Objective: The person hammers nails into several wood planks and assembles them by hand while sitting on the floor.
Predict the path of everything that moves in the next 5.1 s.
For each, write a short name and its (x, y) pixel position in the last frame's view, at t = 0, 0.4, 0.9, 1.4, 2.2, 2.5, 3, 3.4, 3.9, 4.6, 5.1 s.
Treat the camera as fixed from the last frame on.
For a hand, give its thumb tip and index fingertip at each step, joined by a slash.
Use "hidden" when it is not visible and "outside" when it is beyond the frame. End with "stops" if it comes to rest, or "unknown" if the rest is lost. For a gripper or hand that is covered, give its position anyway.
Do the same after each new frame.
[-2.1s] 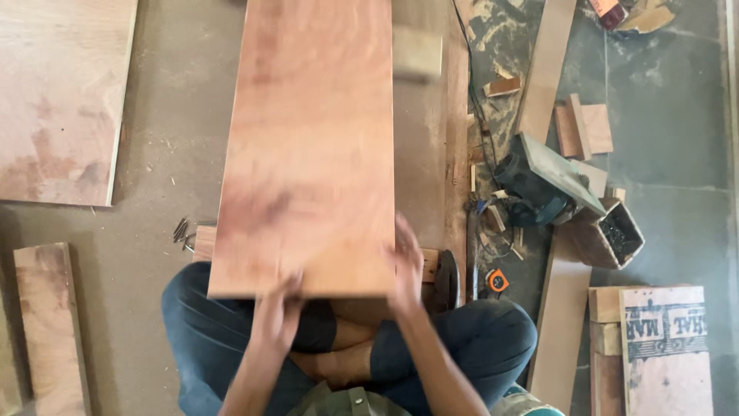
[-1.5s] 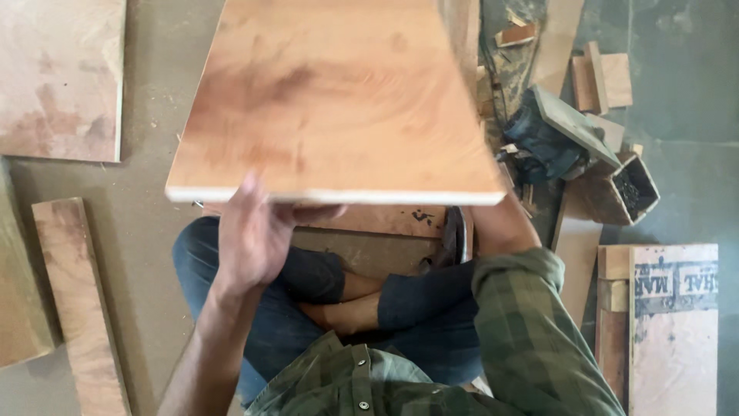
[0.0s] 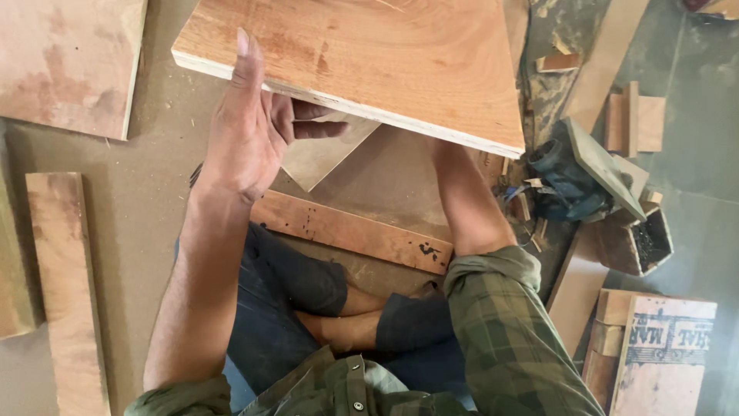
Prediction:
wide reddish plywood board: (358, 52) (334, 83) (325, 105) (315, 107) (326, 121) (342, 119) (347, 121) (346, 111) (346, 118) (349, 128) (348, 128)
short pale yellowish plank: (323, 148) (353, 163) (366, 179) (366, 166) (274, 144) (236, 135) (237, 164) (239, 157) (245, 132) (259, 130) (247, 114)
left hand: (238, 53)/(312, 45) (224, 89)/(289, 52) (245, 112)/(288, 91) (239, 110)/(282, 94) (263, 113)/(295, 110) (294, 134)/(310, 132) (306, 172)/(321, 166) (261, 192)/(226, 140) (269, 170)/(253, 126) (275, 167)/(249, 99) (284, 160)/(269, 105)
right hand: (396, 88)/(425, 47) (429, 182)/(438, 124) (429, 202)/(438, 141) (413, 164)/(427, 152) (401, 175)/(417, 132) (401, 182)/(407, 153) (438, 185)/(456, 147) (394, 192)/(412, 153) (392, 185)/(408, 152) (403, 173)/(426, 141) (405, 175)/(421, 144)

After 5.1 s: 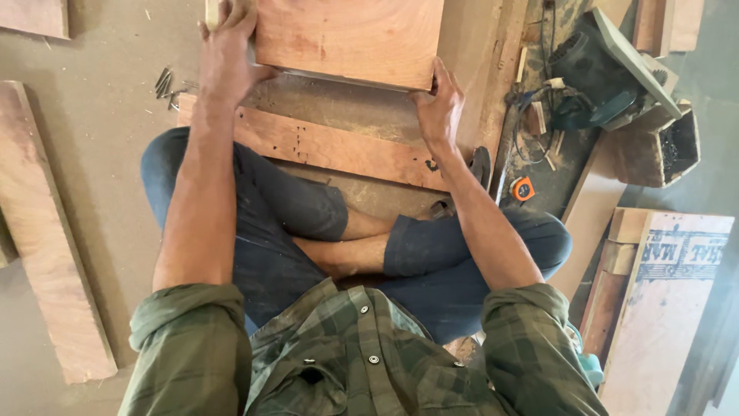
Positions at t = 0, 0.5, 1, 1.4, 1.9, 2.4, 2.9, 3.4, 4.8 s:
short pale yellowish plank: (229, 16) (229, 14) (226, 19) (231, 11) (229, 12) (230, 13) (232, 9) (234, 16) (228, 48)
left hand: (276, 78)/(254, 5) (273, 81)/(255, 11) (273, 81)/(252, 11) (264, 69)/(248, 14) (261, 73)/(247, 17) (259, 68)/(249, 16) (252, 67)/(248, 16) (265, 67)/(254, 15) (273, 74)/(275, 46)
right hand: (414, 96)/(434, 57) (420, 92)/(426, 63) (416, 94)/(424, 65) (424, 91)/(428, 67) (420, 91)/(426, 70) (422, 88)/(430, 66) (427, 85)/(426, 71) (420, 77)/(440, 66) (499, 137)/(530, 137)

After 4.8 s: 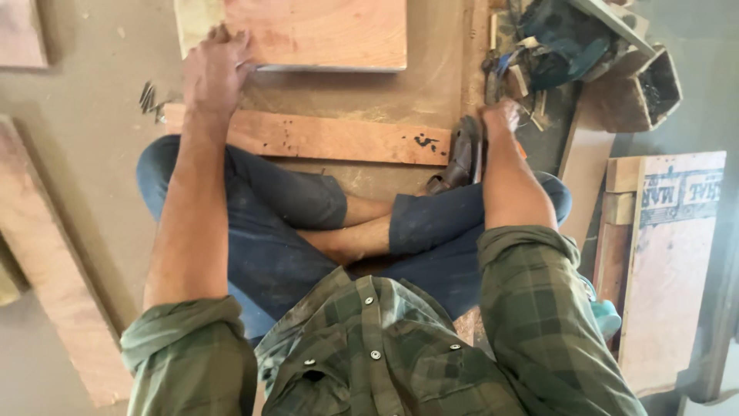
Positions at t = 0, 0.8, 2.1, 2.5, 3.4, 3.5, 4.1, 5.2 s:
wide reddish plywood board: (318, 31) (316, 57) stops
wooden-handled ball-peen hammer: (493, 116) (454, 86) (309, 117) (342, 124) (472, 124) (477, 121) (462, 129) (470, 135)
left hand: (252, 68)/(249, 39) (239, 62)/(239, 47) (237, 62)/(241, 45) (242, 66)/(239, 45) (380, 91)/(376, 48) (380, 91)/(376, 49) (396, 80)/(396, 69) (232, 75)/(238, 66)
right hand: (486, 105)/(517, 100) (452, 105)/(459, 74) (310, 133)/(297, 101) (344, 142)/(331, 109) (446, 143)/(437, 111) (447, 140)/(437, 108) (437, 145)/(436, 114) (462, 145)/(469, 114)

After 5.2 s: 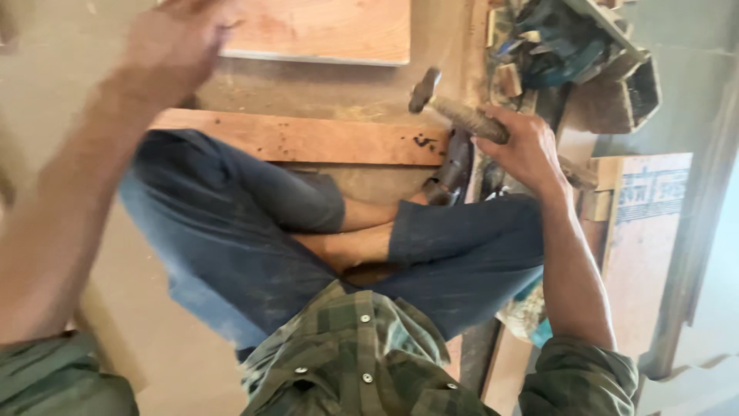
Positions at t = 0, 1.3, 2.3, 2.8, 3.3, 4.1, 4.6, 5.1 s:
wooden-handled ball-peen hammer: (491, 129) (561, 85) (485, 94) (496, 93) (532, 89) (431, 170) (418, 167) (425, 166)
left hand: (224, 41)/(231, 30) (389, 33)/(386, 36) (404, 52)/(416, 49) (402, 54)/(415, 50) (396, 85)/(410, 51) (383, 95)/(403, 66) (379, 97)/(397, 68) (379, 98)/(397, 68)
right hand: (475, 137)/(484, 106) (543, 105)/(552, 70) (489, 117)/(504, 97) (495, 117)/(511, 103) (534, 116)/(550, 99) (440, 151)/(419, 155) (428, 147)/(413, 147) (433, 146)/(420, 143)

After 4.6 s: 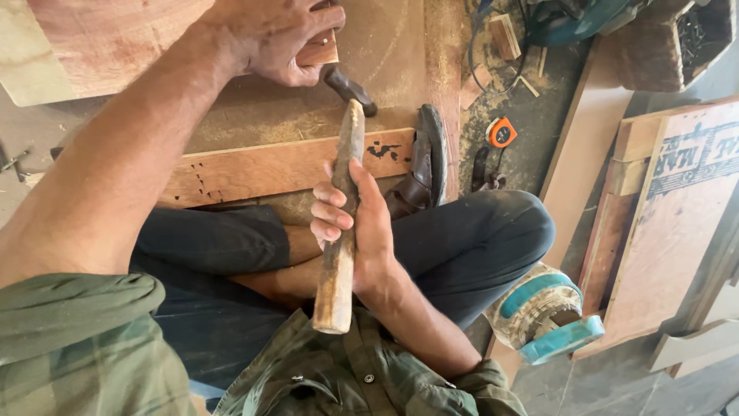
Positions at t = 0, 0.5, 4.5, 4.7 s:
wooden-handled ball-peen hammer: (343, 194) (349, 196) (596, 170) (430, 68)
right hand: (356, 163)/(334, 168) (363, 163)/(338, 165) (487, 157)/(475, 115) (446, 106)/(471, 89)

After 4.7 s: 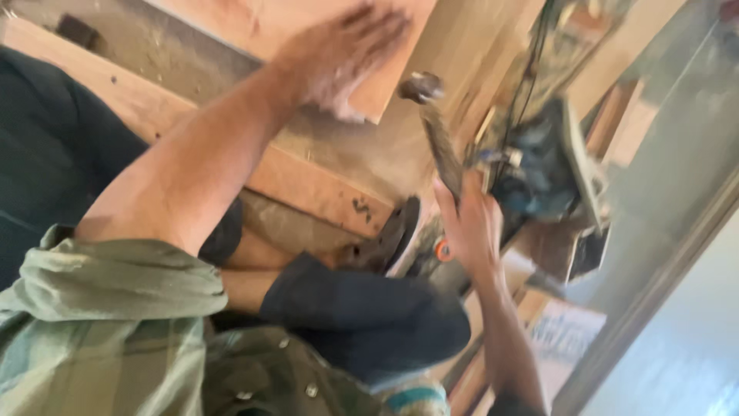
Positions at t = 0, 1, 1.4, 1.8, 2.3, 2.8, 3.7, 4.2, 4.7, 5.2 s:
wooden-handled ball-peen hammer: (446, 159) (449, 167) (436, 160) (432, 158) (382, 151) (296, 79) (310, 100) (265, 58) (247, 47) (290, 45)
left hand: (368, 113)/(418, 15) (369, 99)/(396, 82) outside outside outside outside outside outside outside outside
right hand: (447, 188)/(461, 187) (441, 184)/(462, 186) (424, 181)/(461, 154) (419, 177)/(452, 169) (379, 161)/(361, 179) (259, 123)/(271, 127) (230, 137)/(247, 116) (230, 107)/(249, 110) (214, 91)/(241, 100) (235, 83)/(272, 84)

